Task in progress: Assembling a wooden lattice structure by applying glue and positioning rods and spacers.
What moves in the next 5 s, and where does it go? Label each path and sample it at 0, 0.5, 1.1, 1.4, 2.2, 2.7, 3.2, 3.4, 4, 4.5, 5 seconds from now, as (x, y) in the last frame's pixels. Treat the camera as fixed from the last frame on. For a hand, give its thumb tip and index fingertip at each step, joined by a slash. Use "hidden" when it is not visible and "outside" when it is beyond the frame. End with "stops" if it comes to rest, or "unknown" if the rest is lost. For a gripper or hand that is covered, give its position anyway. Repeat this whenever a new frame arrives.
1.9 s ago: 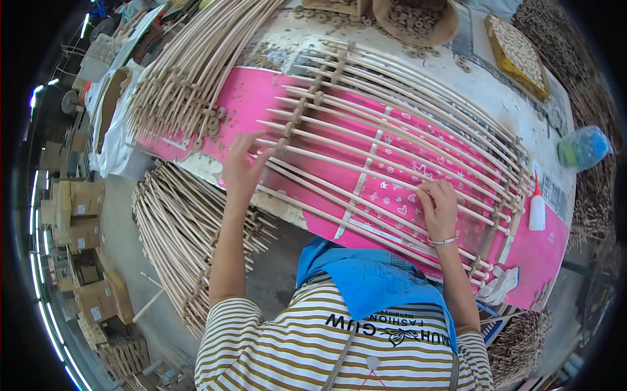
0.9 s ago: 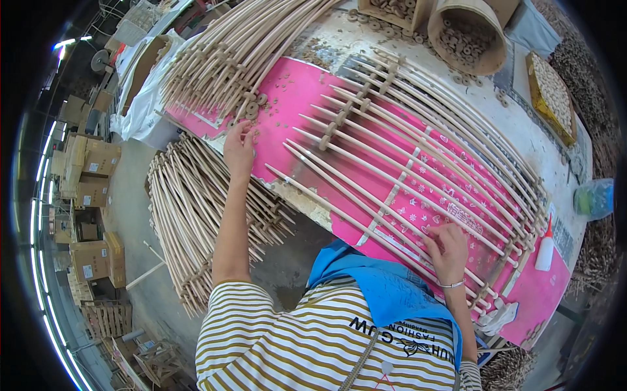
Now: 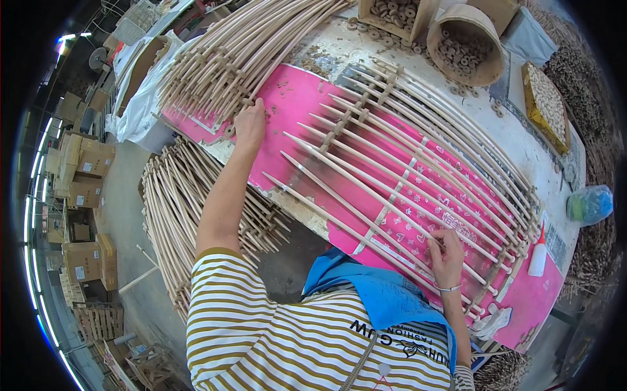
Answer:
ball-tipped wooden rod: (390, 206) (392, 192) (387, 199) (387, 203) (392, 209) (390, 215) (392, 217) (398, 219) (422, 179) (427, 169) (424, 162)
small brown spacer ring: (259, 105) (273, 121) (294, 142) (297, 152) (311, 164) (302, 161) (304, 161) (316, 167) (348, 128) (365, 112) hidden
left hand: (260, 110)/(258, 108) (274, 125)/(275, 121) (287, 142)/(292, 144) (292, 148)/(297, 152) (304, 173)/(307, 154) (294, 169)/(300, 153) (298, 169)/(301, 153) (290, 158)/(288, 140) (283, 153)/(284, 138) (301, 162)/(304, 148) (316, 170)/(321, 155)
right hand: (431, 242)/(434, 237) (434, 235)/(436, 230) (429, 229)/(432, 225) (427, 230)/(431, 228) (431, 234)/(434, 233) (419, 233)/(426, 230) (420, 233)/(426, 231) (424, 234)/(429, 233) (452, 198)/(457, 196) (460, 181)/(464, 180) (424, 217)/(428, 213)

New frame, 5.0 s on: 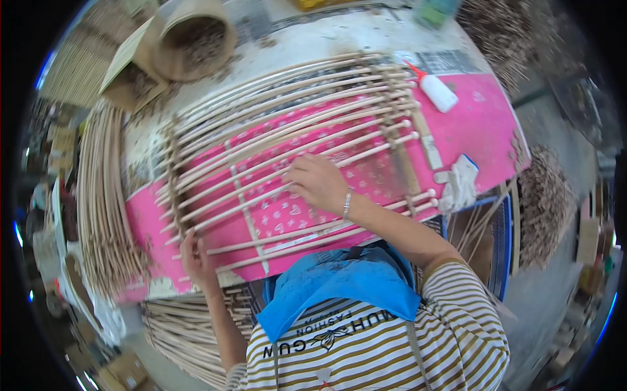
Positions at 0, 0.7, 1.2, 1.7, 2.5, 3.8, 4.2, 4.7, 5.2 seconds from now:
ball-tipped wooden rod: (289, 185) (288, 183) (290, 185) (299, 183) (291, 184) (302, 181) (289, 183) stops
ball-tipped wooden rod: (304, 233) (304, 233) (304, 233) (304, 233) (304, 233) (304, 233) (302, 224) (292, 215) (286, 204)
left hand: (200, 239)/(193, 227) (205, 237)/(198, 228) (199, 234)/(186, 222) (191, 235)/(180, 222) (186, 220)/(179, 207) (172, 218)/(168, 210) (171, 250)/(166, 243) (170, 261)/(162, 255) (155, 243)/(154, 241)
right hand: (292, 188)/(291, 181) (311, 180)/(306, 173) (314, 180)/(310, 174) (308, 182)/(305, 177) (323, 161)/(320, 156) (323, 172)/(318, 163) (351, 218)/(348, 206) (351, 215)/(350, 210) (351, 204)/(349, 199)

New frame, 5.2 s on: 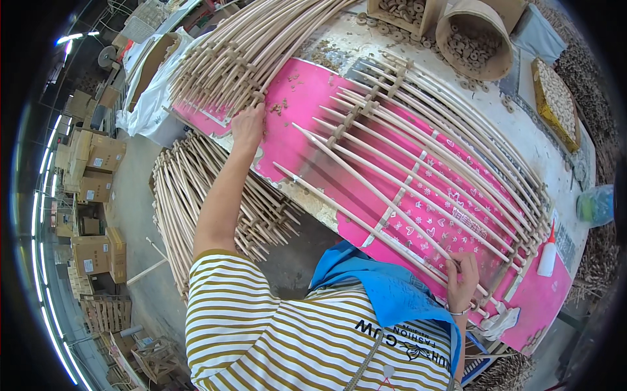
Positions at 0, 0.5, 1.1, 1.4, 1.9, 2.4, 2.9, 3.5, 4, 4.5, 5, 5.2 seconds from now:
ball-tipped wooden rod: (391, 204) (390, 201) (391, 202) (396, 204) (398, 211) (402, 205) (398, 205) (398, 209) (404, 206) stops
small brown spacer ring: (260, 106) (276, 123) (294, 144) (302, 144) (301, 142) (318, 142) (319, 151) stops
left hand: (263, 113)/(262, 110) (274, 127)/(279, 117) (288, 138)/(295, 144) (296, 138)/(301, 144) (293, 137)/(299, 137) (305, 143)/(308, 148) (310, 161)/(314, 141) (318, 163)/(318, 147) (308, 150)/(308, 136) (260, 116)/(260, 111) (264, 124)/(256, 116) (266, 135)/(261, 128)
right hand: (450, 262)/(453, 258) (451, 254)/(453, 249) (451, 247)/(455, 243) (451, 246)/(455, 241) (446, 238)/(450, 239) (456, 243)/(458, 242) (455, 243)/(459, 242) (455, 246)/(459, 244) (461, 248)/(467, 242) (428, 275)/(434, 264) stops

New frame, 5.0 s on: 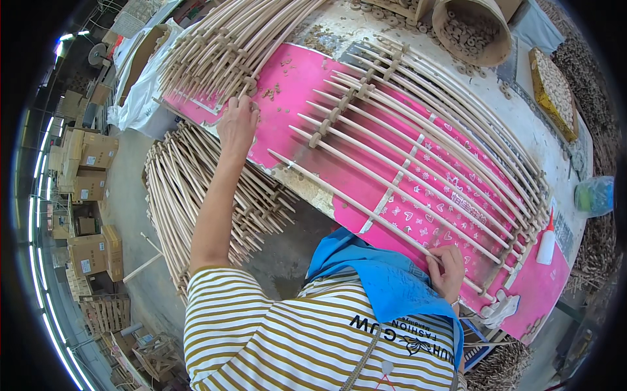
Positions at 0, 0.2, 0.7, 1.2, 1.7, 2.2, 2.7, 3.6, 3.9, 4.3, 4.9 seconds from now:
ball-tipped wooden rod: (377, 218) (378, 217) (376, 218) (374, 212) (378, 209) (383, 206) (386, 208) (396, 219) (401, 222) (402, 220) (407, 220)
small brown spacer ring: (252, 107) (255, 117) (250, 135) (253, 138) (267, 141) (283, 146) (298, 147) (295, 147) (303, 149) (301, 150) hidden
left hand: (256, 111)/(247, 103) (257, 123)/(252, 115) (250, 137)/(248, 132) (246, 137)/(254, 137) (258, 136)/(269, 138) (277, 141)/(285, 145) (288, 149)/(288, 153) (286, 154)/(292, 135) (298, 159)/(303, 152) (305, 160)/(305, 156) (342, 192)/(343, 190)
right hand: (428, 258)/(432, 254) (429, 257)/(432, 253) (426, 259)/(429, 254) (431, 257)/(433, 252) (433, 252)/(435, 247) (435, 244)/(440, 241) (429, 243)/(434, 242) (424, 236)/(429, 233) (423, 235)/(429, 233) (423, 234)/(428, 232) (436, 256)/(440, 250)

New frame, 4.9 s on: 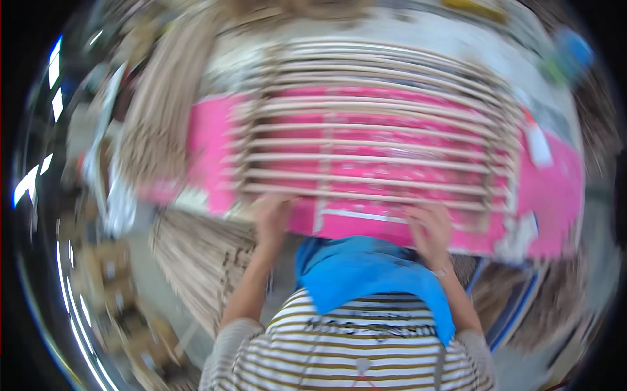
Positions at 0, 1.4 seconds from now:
left hand: (289, 206)/(288, 204) (322, 201)/(319, 196)

